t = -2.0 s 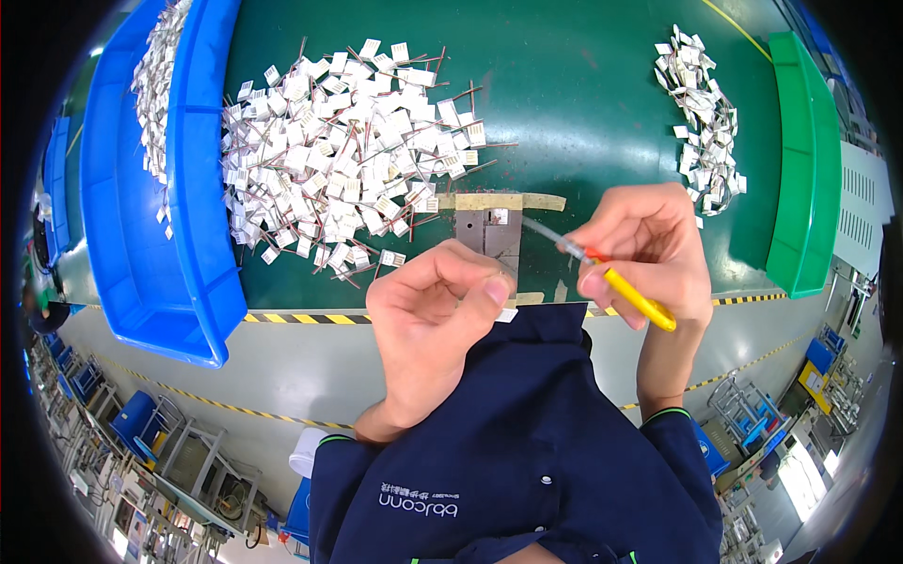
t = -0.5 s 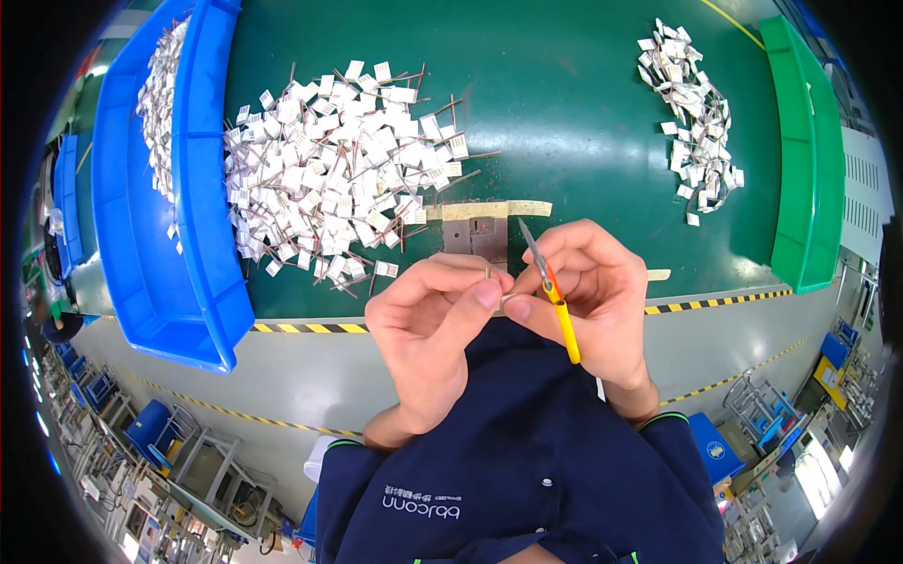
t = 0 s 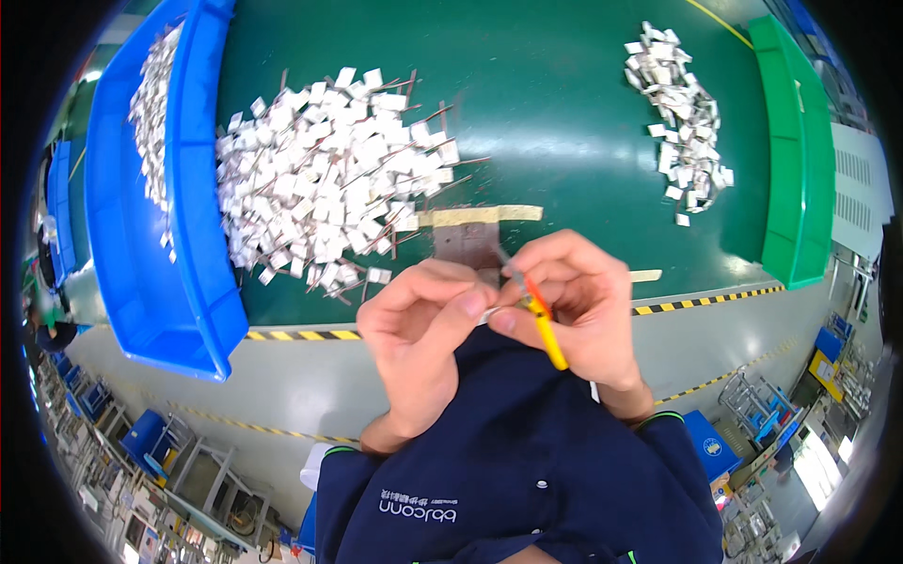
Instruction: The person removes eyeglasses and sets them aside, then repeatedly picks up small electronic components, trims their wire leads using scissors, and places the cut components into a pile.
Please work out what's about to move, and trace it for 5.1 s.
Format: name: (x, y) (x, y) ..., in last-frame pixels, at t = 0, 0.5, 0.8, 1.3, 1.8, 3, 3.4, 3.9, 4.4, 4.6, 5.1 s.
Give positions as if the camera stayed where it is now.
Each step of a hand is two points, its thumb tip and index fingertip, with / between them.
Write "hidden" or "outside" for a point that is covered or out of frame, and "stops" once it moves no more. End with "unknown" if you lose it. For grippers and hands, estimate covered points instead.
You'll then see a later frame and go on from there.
yellow and orange scissors: (535, 307) (678, 149) (639, 88) (752, 117) (592, 289) (517, 246) (508, 215) (496, 211) (495, 211) (534, 256) (545, 286)
white connector with wire leads: (487, 314) (355, 302) (333, 291) hidden hidden hidden hidden hidden hidden hidden hidden
white connector with wire leads: hidden hidden hidden (722, 73) (530, 306) (469, 256) (467, 237) stops
left hand: (476, 296)/(470, 296) (327, 287)/(330, 293) (297, 285)/(304, 283) (274, 242)/(232, 227) (525, 336)/(524, 309) (462, 281)/(454, 268) (456, 275)/(450, 266) (452, 274)/(447, 268) (468, 300)/(451, 306) stops
right hand: (502, 318)/(514, 263) (664, 147)/(689, 123) (626, 94)/(651, 66) (732, 89)/(748, 76) (536, 311)/(542, 260) (491, 256)/(500, 208) (488, 233)/(494, 180) (482, 233)/(482, 168) (483, 233)/(483, 172) (518, 286)/(509, 230) (533, 282)/(523, 278)

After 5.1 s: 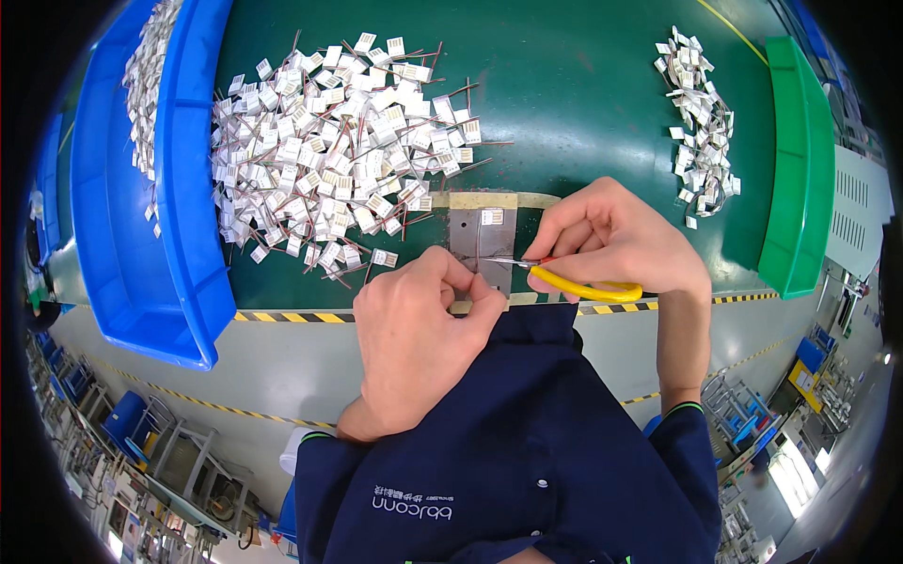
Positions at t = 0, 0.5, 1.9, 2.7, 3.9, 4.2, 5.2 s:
yellow and orange scissors: (562, 278) (555, 277) (556, 279) (574, 283) (565, 321) (572, 328) (563, 324)
white connector with wire leads: hidden hidden (515, 315) (508, 286) (494, 339) (493, 346) (492, 347)
left hand: (480, 293)/(460, 293) (481, 293)/(462, 293) (504, 313)/(507, 303) (501, 300)/(497, 276) (482, 313)/(475, 316) (485, 319)/(477, 324) (488, 320)/(478, 329)
right hand: (550, 273)/(539, 267) (546, 273)/(537, 270) (524, 306)/(519, 249) (527, 292)/(555, 239) (538, 331)/(539, 294) (556, 327)/(546, 313) (561, 336)/(537, 310)

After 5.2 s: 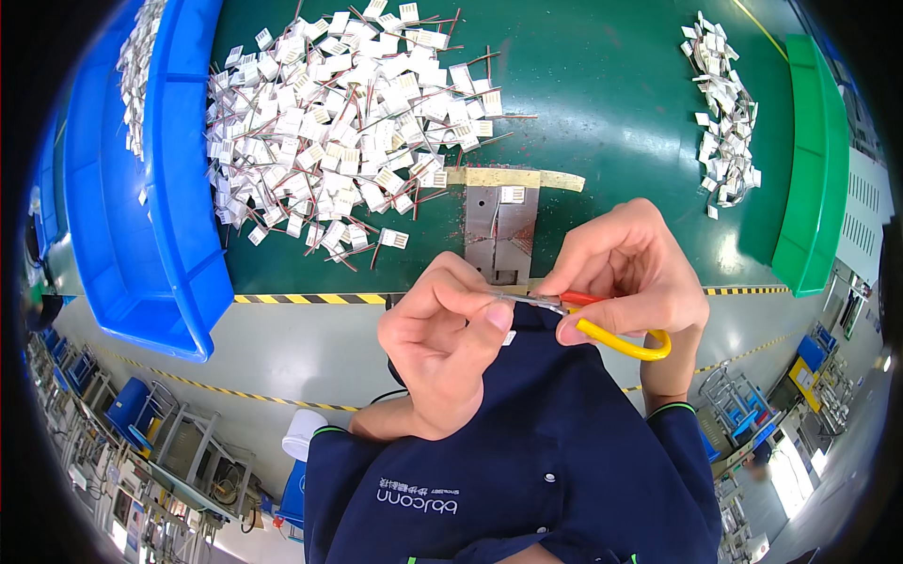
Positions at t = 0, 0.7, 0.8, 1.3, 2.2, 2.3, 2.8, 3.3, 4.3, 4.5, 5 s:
yellow and orange scissors: (583, 314) (611, 279) (613, 272) (611, 216) (588, 253) (585, 254) (575, 267) (570, 283) (587, 315) (586, 312) (615, 222)
white connector with wire leads: (512, 195) (512, 195) (512, 195) (519, 208) (523, 251) (522, 254) (516, 266) (518, 285) (514, 333) (514, 330) (496, 326)
white connector with wire leads: (508, 337) (478, 278) hidden hidden hidden hidden hidden hidden hidden hidden hidden
left hand: (504, 308)/(493, 317) (473, 281)/(455, 272) (435, 232)/(385, 206) (463, 227)/(464, 212) (498, 274)/(494, 249) (497, 271)/(494, 249) (487, 266)/(485, 246) (494, 273)/(491, 257) (508, 308)/(496, 309) (511, 306)/(496, 309) (476, 301)/(461, 304)
right hand: (580, 327)/(557, 298) (597, 284)/(582, 264) (597, 277)/(584, 256) (571, 238)/(578, 197) (528, 262)/(556, 206) (526, 265)/(556, 207) (511, 284)/(545, 221) (514, 301)/(545, 235) (576, 320)/(560, 300) (577, 317)/(557, 296) (607, 215)/(602, 181)

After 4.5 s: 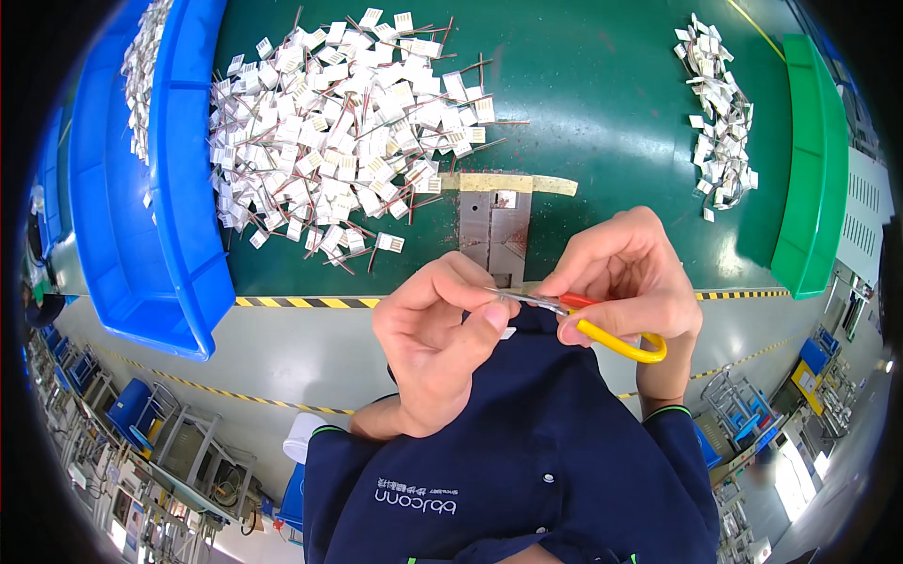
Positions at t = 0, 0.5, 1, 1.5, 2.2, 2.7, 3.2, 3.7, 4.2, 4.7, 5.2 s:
yellow and orange scissors: (580, 314) (610, 224) (704, 88) (730, 100) (776, 184) (591, 252) (544, 197) (530, 176) (568, 209) (580, 267) (571, 263)
white connector with wire leads: (506, 331) (485, 326) (356, 242) (356, 238) hidden hidden hidden hidden hidden hidden hidden
white connector with wire leads: hidden hidden hidden hidden hidden (539, 254) (501, 207) (499, 201) stops
left hand: (505, 308)/(490, 310) (469, 303)/(455, 305) (336, 241)/(331, 241) (343, 216)/(335, 210) (471, 239)/(456, 209) (517, 270)/(522, 253) (477, 238)/(477, 227) (469, 241)/(471, 237) (484, 278)/(468, 280) stops
right hand: (571, 319)/(551, 298) (601, 218)/(596, 185) (694, 77)/(720, 64) (729, 91)/(742, 77) (764, 155)/(779, 142) (558, 248)/(573, 208) (529, 203)/(531, 164) (521, 198)/(518, 146) (544, 218)/(555, 160) (570, 255)/(556, 249) (562, 258)/(550, 249)

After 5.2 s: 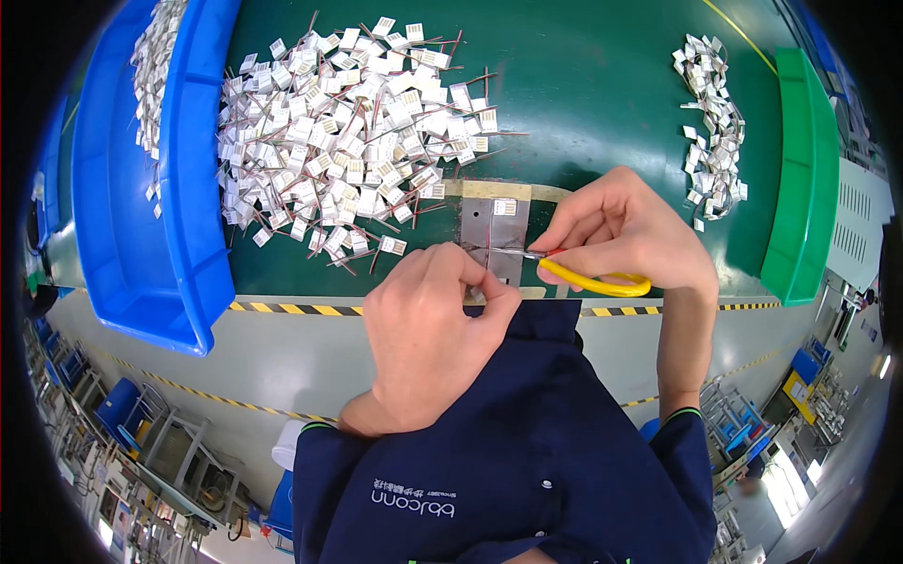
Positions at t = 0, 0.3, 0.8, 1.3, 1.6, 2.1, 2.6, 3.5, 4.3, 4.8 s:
yellow and orange scissors: (567, 269) (563, 275) (609, 272) (573, 273) (575, 273) (565, 282) (553, 298) (593, 323) (580, 330) (578, 303)
white connector with wire leads: hidden hidden hidden (518, 274) (519, 263) (515, 269) (506, 280) (509, 321) stops
left hand: (486, 284)/(470, 287) (488, 286)/(476, 288) (506, 294)/(494, 286) (503, 287)/(501, 267) (504, 275)/(503, 256) (502, 277)/(501, 258) (499, 280)/(498, 270) (499, 299)/(488, 302) (513, 310)/(496, 307) (507, 309)/(492, 311)
right hand: (559, 264)/(547, 256) (562, 270)/(550, 263) (583, 278)/(574, 271) (535, 287)/(546, 227) (536, 276)/(555, 219) (525, 278)/(554, 232) (511, 300)/(541, 250) (563, 329)/(561, 295) (565, 329)/(554, 309) (565, 307)/(554, 286)

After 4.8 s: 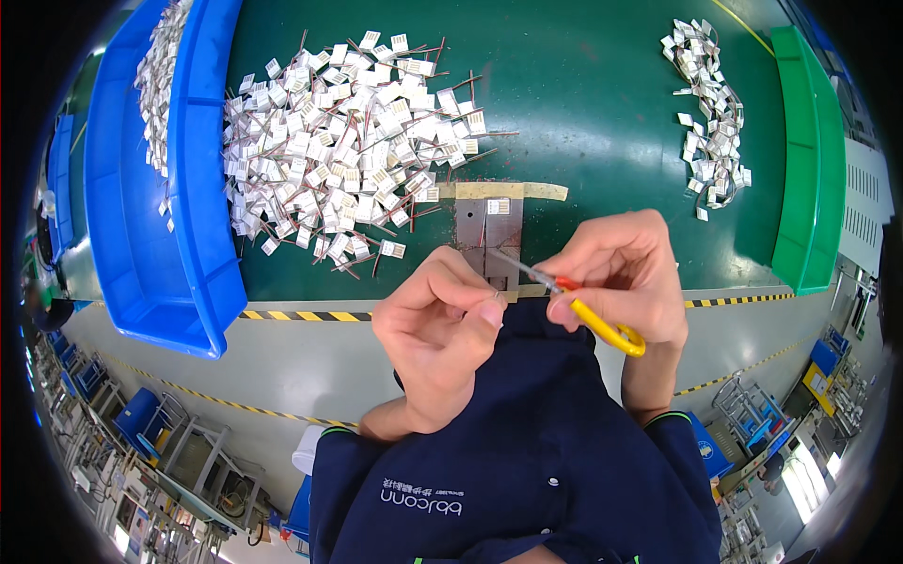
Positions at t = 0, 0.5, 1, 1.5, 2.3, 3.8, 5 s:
yellow and orange scissors: (574, 299) (584, 278) (598, 266) (589, 271) (588, 236) (583, 284) (546, 313)
white connector with wire leads: (498, 206) (498, 206) (498, 206) (498, 206) (497, 227) (529, 280) (513, 315)
left hand: (501, 307)/(486, 309) (497, 301)/(482, 303) (448, 237)/(419, 188) (459, 257)/(456, 226) (452, 251)/(443, 238) (513, 298)/(508, 273) (501, 292)/(493, 293)
right hand: (562, 303)/(549, 283) (570, 278)/(562, 259) (577, 261)/(573, 242) (572, 272)/(567, 252) (554, 253)/(570, 210) (532, 293)/(563, 238) (512, 323)/(531, 273)

